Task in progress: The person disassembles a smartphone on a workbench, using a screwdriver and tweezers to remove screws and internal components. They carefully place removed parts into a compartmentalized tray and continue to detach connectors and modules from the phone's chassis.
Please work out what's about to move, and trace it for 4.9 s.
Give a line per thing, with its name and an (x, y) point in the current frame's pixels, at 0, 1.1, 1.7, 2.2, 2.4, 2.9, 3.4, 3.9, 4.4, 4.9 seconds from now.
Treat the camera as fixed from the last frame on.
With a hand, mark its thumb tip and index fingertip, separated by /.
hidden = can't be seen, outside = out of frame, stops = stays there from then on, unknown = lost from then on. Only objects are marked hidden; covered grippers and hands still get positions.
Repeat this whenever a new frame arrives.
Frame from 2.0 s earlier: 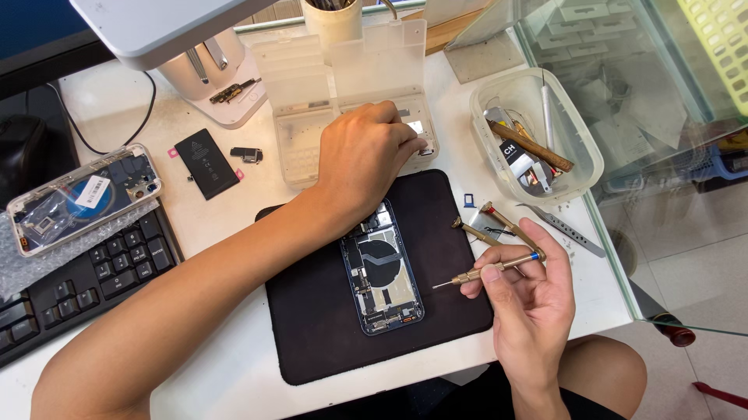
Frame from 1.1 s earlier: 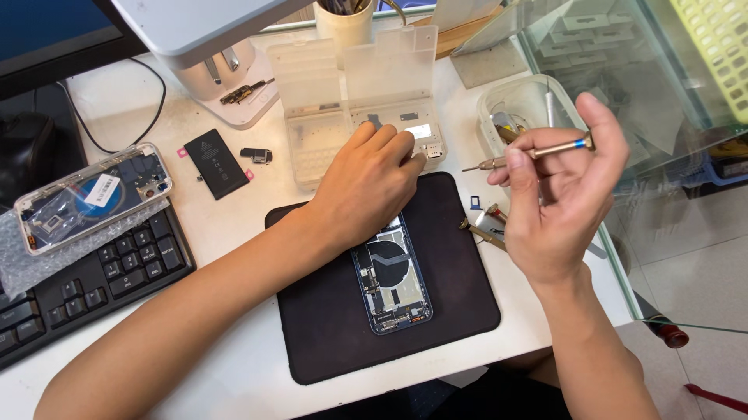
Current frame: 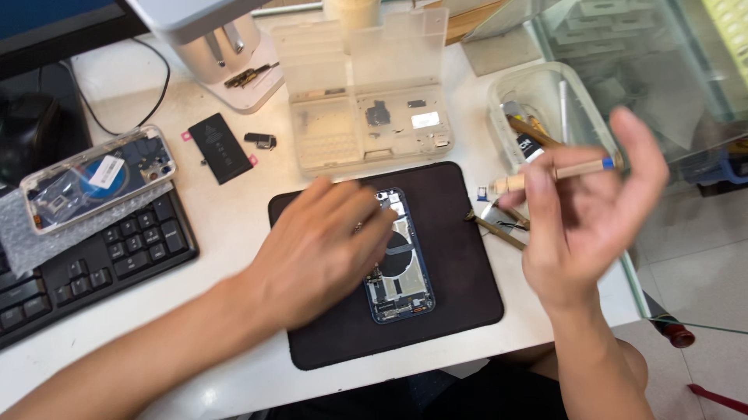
gold screwdriver with blue band: (549, 175) (459, 285) (407, 320) (480, 209) (477, 184) (455, 182) (506, 244) (424, 341) stops
small black rectangular phone module: hidden hidden hidden (436, 207) (438, 182) (427, 186) stops
left hand: (378, 247)/(388, 214) (385, 341)/(381, 313) (384, 343)/(383, 319) (382, 332)/(374, 307) (375, 324)/(369, 311) (366, 318)/(364, 304) (372, 337)/(375, 314) (380, 343)/(374, 317) stops
right hand: (534, 175)/(610, 131) (456, 285)/(488, 226) (395, 328)/(395, 315) (451, 217)/(455, 209) (449, 186)/(457, 184) (434, 184)/(442, 185) (477, 248)/(446, 246) (401, 341)/(392, 315) stops

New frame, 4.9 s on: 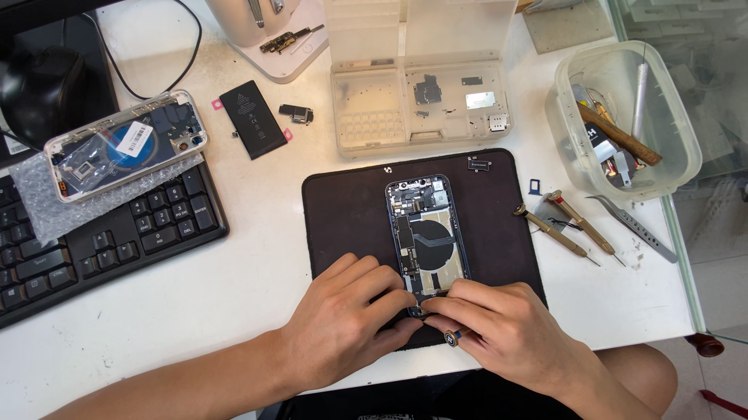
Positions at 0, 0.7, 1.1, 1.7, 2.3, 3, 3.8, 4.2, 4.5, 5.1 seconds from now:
gold screwdriver with blue band: (456, 336) (455, 340) (455, 339) (453, 337) (467, 323) (466, 320) (543, 341) (545, 283) (498, 292) (483, 266)
left hand: (416, 331)/(410, 310) (417, 331)/(408, 312) (417, 332)/(408, 313) (417, 332)/(406, 315) (426, 333)/(427, 313) (424, 329)/(422, 311) stops
right hand: (432, 326)/(430, 306) (433, 327)/(432, 305) (434, 325)/(438, 309) (434, 328)/(438, 310) (453, 327)/(454, 303) (456, 326)/(452, 301) (517, 322)/(512, 297) (593, 277)/(542, 266) (476, 302)/(517, 238) (469, 276)/(494, 209)

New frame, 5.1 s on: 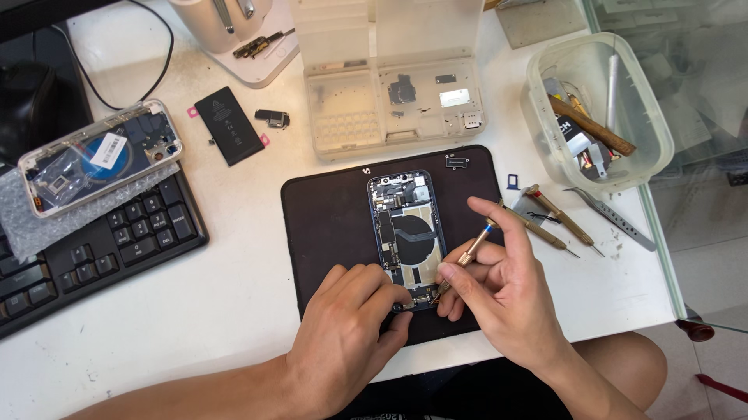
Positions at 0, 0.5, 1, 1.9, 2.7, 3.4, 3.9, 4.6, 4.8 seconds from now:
opened blue smartphone chassis: (408, 239) (408, 239) (408, 239) (408, 239) (408, 239) (408, 239) (408, 239) (417, 260) (402, 270)
gold screwdriver with blue band: (463, 259) (465, 260) (468, 257) (475, 274) (473, 274) (471, 274) (492, 259) (550, 240) (550, 240)
curved metal tweezers: (615, 218) (615, 218) (615, 218) (615, 218) (615, 218) (615, 218) (615, 218) (592, 199) (603, 208)
left hand: (406, 321)/(403, 306) (408, 327)/(402, 322) (387, 323)/(389, 316) (403, 313)/(396, 307) (380, 310)/(386, 306) (382, 309)/(378, 303) (408, 325)/(400, 307) (383, 298)/(466, 249) (387, 316)/(432, 253)
right hand: (449, 270)/(471, 201) (446, 271)/(467, 204) (450, 268)/(471, 200) (457, 279)/(476, 211) (456, 277)/(470, 210) (454, 279)/(469, 209) (479, 271)/(518, 189) (596, 214)/(599, 191) (607, 218)/(604, 197)

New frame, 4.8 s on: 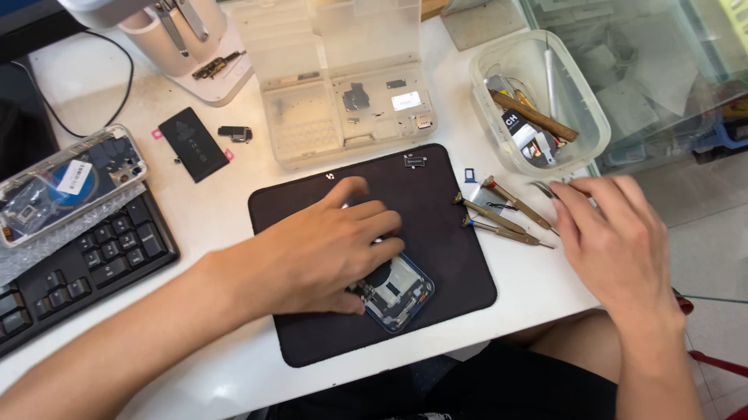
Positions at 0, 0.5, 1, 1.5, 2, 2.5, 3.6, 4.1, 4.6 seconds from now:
opened blue smartphone chassis: (374, 271) (351, 284) stops
curved metal tweezers: (559, 197) (464, 311) (455, 308) (456, 307) (456, 303) (455, 302) (460, 295) (460, 289) (452, 286)
left hand: (355, 315)/(395, 251) (384, 317)/(345, 255) (385, 318)/(347, 263) (386, 321)/(348, 266) (386, 323)/(350, 266) (387, 323)/(351, 264) (385, 323)/(337, 276) (379, 305)/(337, 265) (378, 306)/(334, 274)
right hand: (561, 206)/(555, 186) (451, 313)/(442, 289) (442, 311)/(429, 286) (446, 313)/(435, 284) (441, 309)/(434, 283) (443, 303)/(439, 274) (449, 294)/(445, 275) (450, 290)/(449, 261) (452, 293)/(442, 262)

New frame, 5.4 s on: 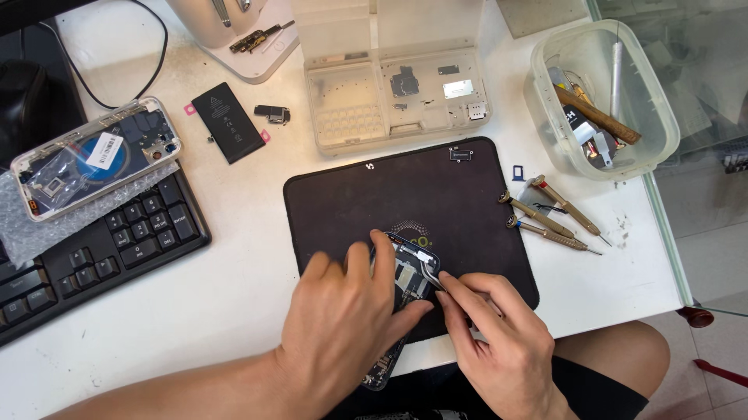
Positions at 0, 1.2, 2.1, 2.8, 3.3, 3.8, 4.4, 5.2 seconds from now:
left hand: (420, 312)/(374, 244) (399, 280)/(413, 251) (389, 272)/(411, 250) (392, 270)/(410, 251) (395, 270)/(409, 252) (403, 273)/(409, 254) (388, 276)/(388, 264) (390, 277)/(389, 269)

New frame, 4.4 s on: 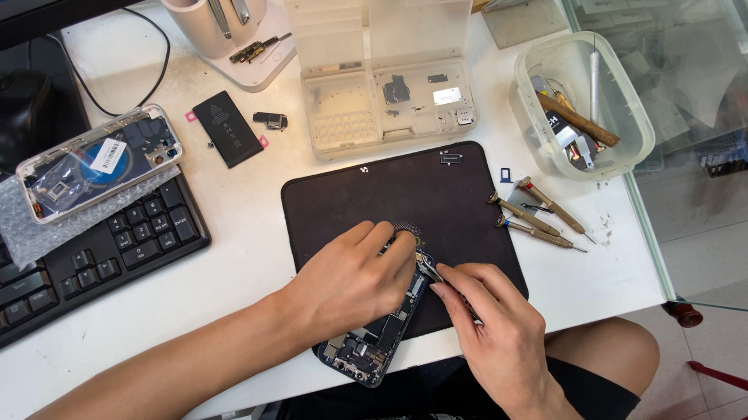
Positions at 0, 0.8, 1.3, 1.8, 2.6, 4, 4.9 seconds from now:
curved metal tweezers: (453, 294) (455, 292) (455, 291) (454, 291) (448, 285) (439, 282) (438, 289)
left hand: (386, 270)/(386, 259) (388, 272)/(387, 264) (389, 270)/(397, 257) (391, 271)/(396, 260) (322, 388)/(390, 236) stops
right hand: (439, 288)/(443, 266) (440, 286)/(444, 271) (441, 284)/(445, 266) (438, 286)/(442, 268) (422, 269)/(427, 251) (413, 269)/(429, 254) (412, 271)/(425, 254)

